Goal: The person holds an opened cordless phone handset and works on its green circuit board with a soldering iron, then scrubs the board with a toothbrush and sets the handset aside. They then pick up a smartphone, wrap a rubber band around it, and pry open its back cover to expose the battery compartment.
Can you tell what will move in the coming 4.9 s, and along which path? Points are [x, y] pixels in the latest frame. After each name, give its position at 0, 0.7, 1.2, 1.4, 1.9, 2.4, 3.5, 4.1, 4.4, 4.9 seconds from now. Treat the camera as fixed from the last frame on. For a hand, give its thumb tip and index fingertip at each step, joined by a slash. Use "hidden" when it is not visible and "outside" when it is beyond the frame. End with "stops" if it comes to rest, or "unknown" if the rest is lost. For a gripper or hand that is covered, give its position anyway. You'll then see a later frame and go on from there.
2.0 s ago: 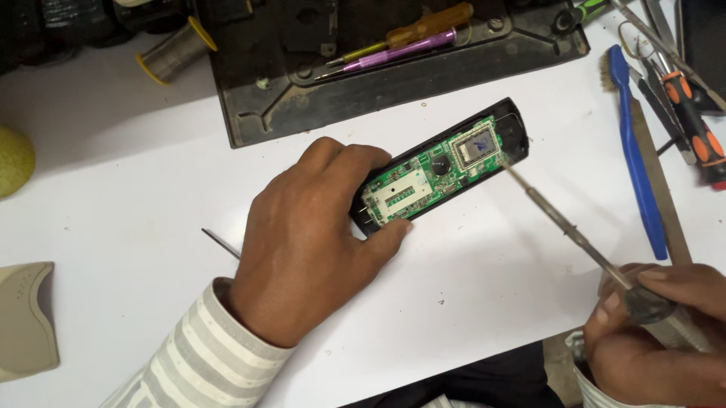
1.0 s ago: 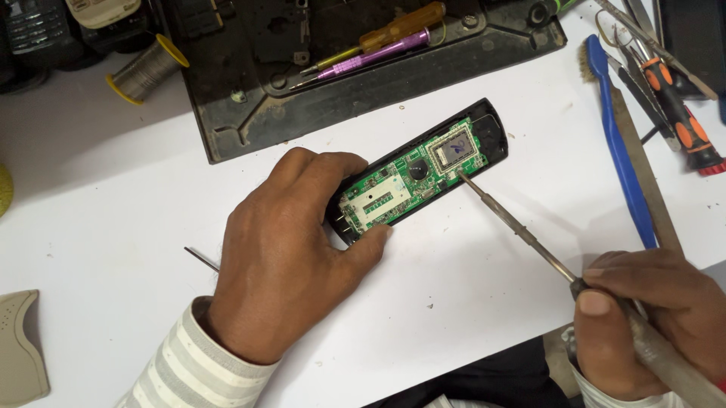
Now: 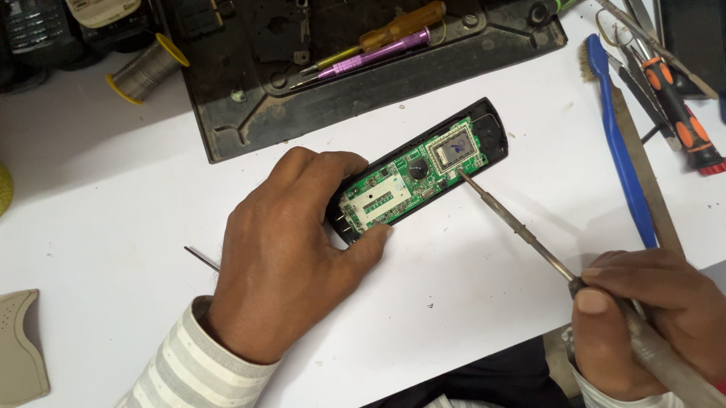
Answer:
opened black cordless phone handset: [419, 170] [389, 193] [386, 194] [383, 193] [369, 190] [367, 190] [341, 200] [341, 199] [342, 201] [317, 245]
soldering iron: [571, 278] [544, 294] [543, 294] [538, 295] [527, 291] [528, 292] [503, 298] [506, 297] [506, 299] [520, 327]
left hand: [377, 237]/[357, 173] [351, 257]/[330, 195] [346, 261]/[324, 196] [344, 258]/[323, 193] [332, 253]/[310, 190] [330, 255]/[308, 191] [304, 264]/[282, 199] [305, 263]/[282, 200] [305, 264]/[283, 201] [287, 312]/[237, 229]
right hand: [580, 289]/[609, 282] [555, 308]/[583, 294] [551, 305]/[581, 294] [548, 307]/[577, 304] [535, 303]/[562, 293] [536, 303]/[563, 296] [511, 311]/[542, 300] [517, 309]/[549, 302] [515, 307]/[544, 305] [544, 357]/[543, 317]

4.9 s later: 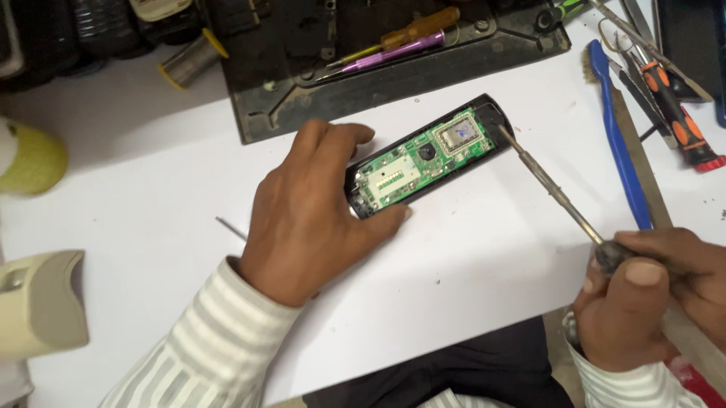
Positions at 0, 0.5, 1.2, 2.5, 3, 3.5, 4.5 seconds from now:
opened black cordless phone handset: [429, 155] [430, 258] [313, 357] hidden hidden [328, 171] [378, 164]
soldering iron: [601, 244] outside outside hidden hidden hidden [534, 285]
left hand: [394, 217]/[359, 139] [393, 330]/[353, 231] outside/[243, 315] unknown
right hand: [634, 253]/[618, 242] outside outside unknown

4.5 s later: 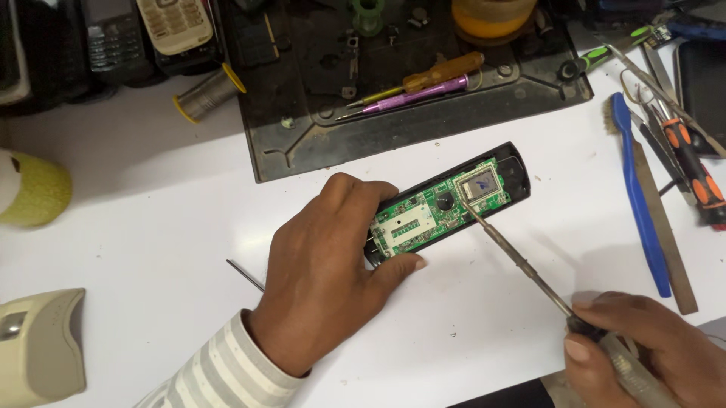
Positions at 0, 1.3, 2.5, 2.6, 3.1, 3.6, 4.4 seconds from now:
opened black cordless phone handset: [446, 204] [435, 206] [430, 208] stops
soldering iron: [569, 314] [546, 312] [542, 312] [538, 309] [536, 311] [538, 315] [566, 305]
left hand: [417, 268]/[392, 201] [407, 269]/[383, 200] [402, 270]/[378, 202] stops
right hand: [574, 336]/[594, 312] [543, 332]/[564, 310] [541, 339]/[558, 313] [538, 338]/[556, 309] [534, 337]/[554, 309] [534, 334]/[556, 309] [567, 330]/[585, 306]

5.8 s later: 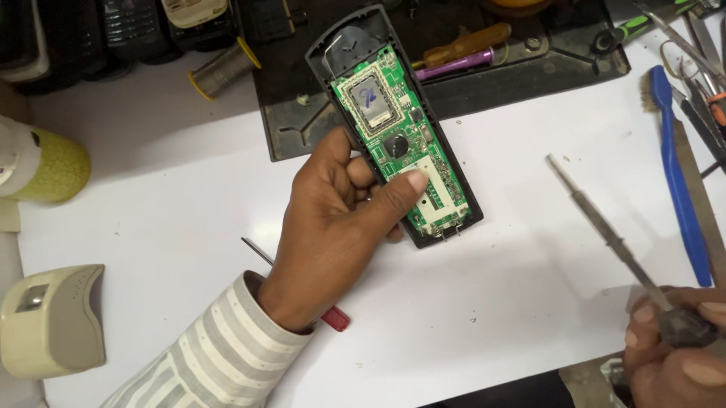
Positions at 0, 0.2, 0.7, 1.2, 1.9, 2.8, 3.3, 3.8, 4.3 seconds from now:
opened black cordless phone handset: [396, 128] [383, 124] [378, 125] [380, 128] [377, 131] stops
soldering iron: [661, 301] [659, 294] [614, 323] [601, 323] [615, 315] [616, 318] stops
left hand: [418, 176]/[406, 145] [409, 171]/[406, 147] [405, 166]/[401, 144] [406, 169]/[399, 148] [404, 170]/[396, 146] stops
right hand: [646, 351]/[653, 309] [644, 352]/[642, 310] [643, 358]/[638, 315] [614, 358]/[618, 315] [627, 309]/[625, 342] [631, 307]/[620, 340] [652, 324]/[640, 320] [643, 321]/[625, 331] [636, 317]/[625, 343]

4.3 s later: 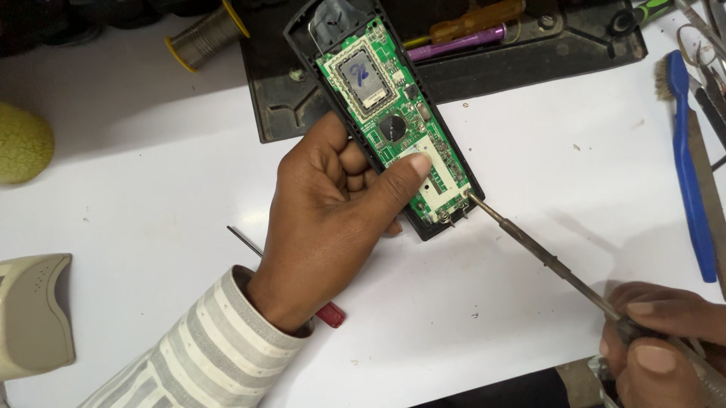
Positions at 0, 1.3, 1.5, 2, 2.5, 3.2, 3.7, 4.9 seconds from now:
right hand: [633, 310]/[620, 335] [653, 344]/[643, 312] [652, 346]/[649, 312] [642, 340]/[622, 324] [638, 316]/[619, 325] [644, 349]/[634, 310] [653, 340]/[632, 324] [632, 317]/[611, 317]

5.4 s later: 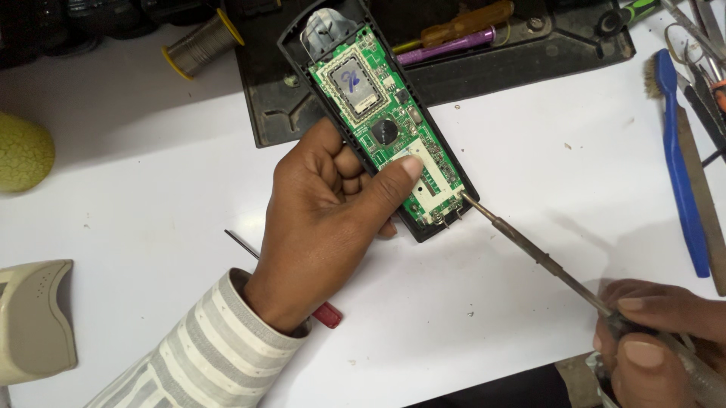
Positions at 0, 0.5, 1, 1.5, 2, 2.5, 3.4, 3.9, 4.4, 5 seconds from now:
opened black cordless phone handset: [382, 119] [382, 119] [380, 117] [379, 129] [406, 186] [447, 318] hidden hidden [481, 276] [563, 344]
soldering iron: [606, 312] [605, 315] [660, 298] [672, 284] outside outside hidden outside outside hidden
left hand: [412, 164]/[403, 143] [410, 164]/[403, 142] [409, 162]/[400, 134] [398, 164]/[397, 150] [432, 225]/[424, 185] [468, 340]/[456, 277] unknown
right hand: [626, 305]/[621, 336] [640, 339]/[631, 306] [637, 323]/[639, 295] [645, 300]/[656, 285] outside outside unknown

